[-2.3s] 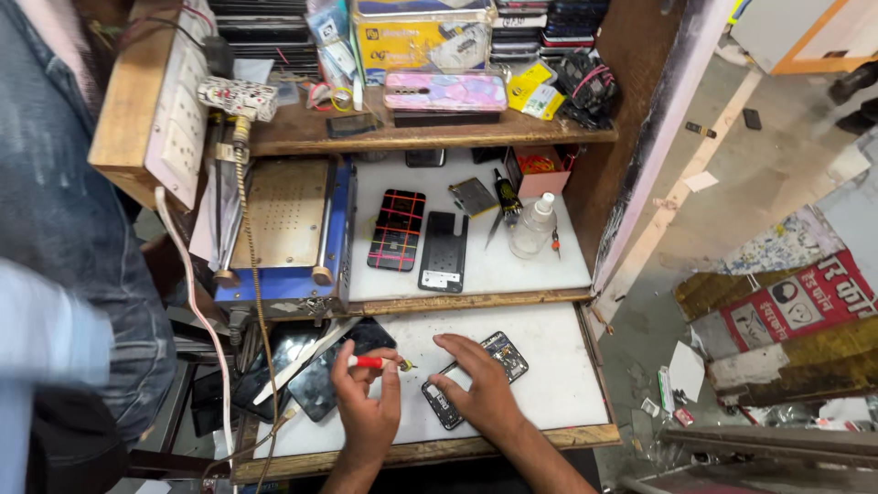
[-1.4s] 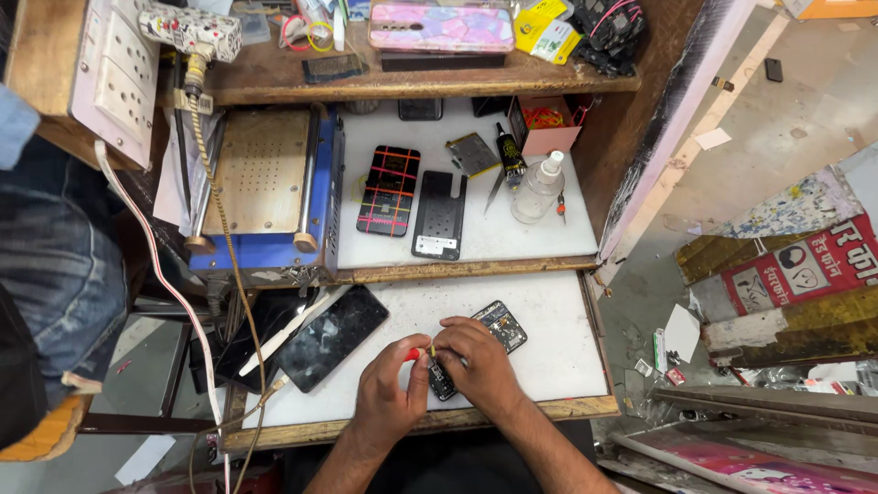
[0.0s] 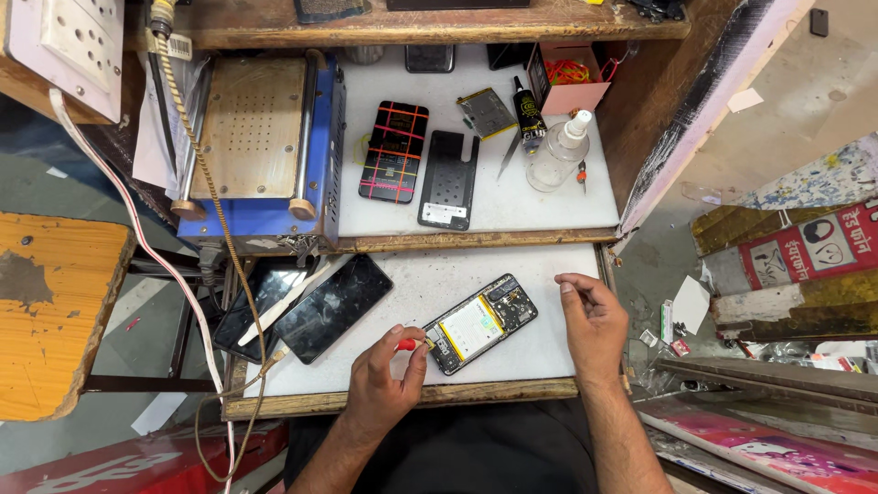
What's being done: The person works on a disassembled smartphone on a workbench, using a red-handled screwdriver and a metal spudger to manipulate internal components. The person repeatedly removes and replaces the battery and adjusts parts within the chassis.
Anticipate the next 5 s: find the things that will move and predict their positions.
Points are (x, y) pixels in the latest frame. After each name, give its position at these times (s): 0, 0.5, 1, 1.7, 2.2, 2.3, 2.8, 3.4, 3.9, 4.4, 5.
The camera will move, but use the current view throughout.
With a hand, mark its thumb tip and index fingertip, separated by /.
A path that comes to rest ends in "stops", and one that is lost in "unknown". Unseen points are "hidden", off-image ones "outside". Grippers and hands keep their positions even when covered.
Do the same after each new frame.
red-handled screwdriver: (413, 343) hidden hidden hidden hidden (439, 335) (442, 344) hidden hidden hidden hidden
left hand: (425, 349)/(400, 328) (439, 346)/(439, 313) (438, 346)/(453, 324) (439, 339)/(452, 313) (442, 337)/(450, 311) (442, 336)/(449, 311) (448, 339)/(458, 311) (448, 343)/(464, 317) (443, 344)/(457, 319) (444, 346)/(456, 319) (427, 330)/(438, 300)
right hand: (565, 286)/(562, 277) (565, 287)/(562, 278) (564, 286)/(561, 277) (563, 281)/(561, 272) (560, 280)/(558, 271) (559, 281)/(558, 271) (547, 291)/(548, 279) (542, 289)/(542, 277) (539, 291)/(537, 280) (536, 294)/(534, 282) (557, 305)/(532, 291)

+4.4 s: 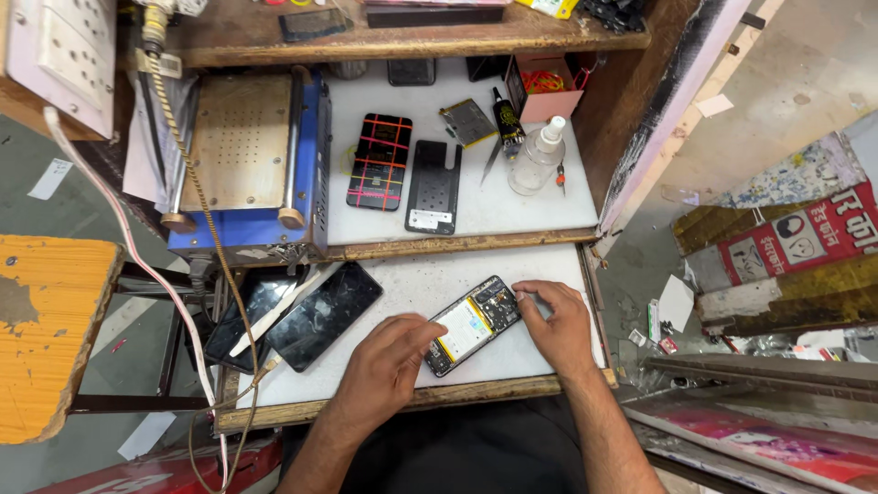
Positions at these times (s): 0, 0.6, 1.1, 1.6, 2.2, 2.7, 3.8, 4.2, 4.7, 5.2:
disassembled smartphone with exposed battery: (471, 325) (471, 325) (465, 327) (462, 326) (457, 338) (455, 341) (479, 340) (480, 344) (474, 323) (471, 322)
red-handled screwdriver: hidden hidden (417, 323) (416, 302) (400, 321) (396, 322) (399, 312) (399, 312) (399, 312) hidden
left hand: (430, 349)/(441, 322) (414, 334)/(425, 305) (440, 377)/(424, 318) (433, 371)/(423, 300) (440, 375)/(416, 315) (441, 373)/(415, 314) (302, 275)/(282, 272) (277, 277)/(267, 278) (407, 325)/(406, 305) (439, 313)/(450, 292)
right hand: (520, 297)/(518, 285) (540, 307)/(516, 294) (527, 320)/(507, 304) (520, 342)/(523, 311) (497, 343)/(490, 316) (496, 354)/(488, 324) (445, 322)/(442, 295) (450, 327)/(444, 294) (479, 305)/(474, 291) (475, 308)/(470, 292)

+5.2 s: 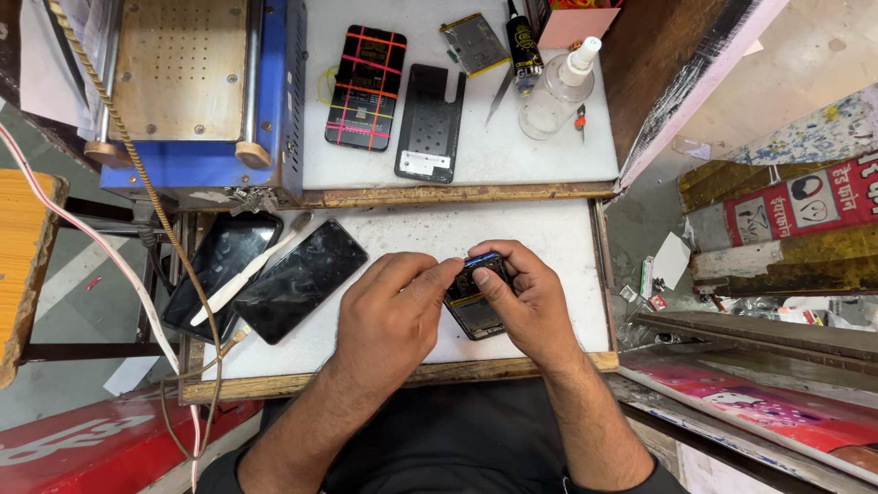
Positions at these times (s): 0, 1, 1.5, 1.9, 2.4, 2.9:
left hand: (438, 283)/(453, 259) (443, 286)/(455, 262) (459, 280)/(463, 259) (450, 282)/(465, 259) (449, 282)/(457, 265) (444, 287)/(450, 268)

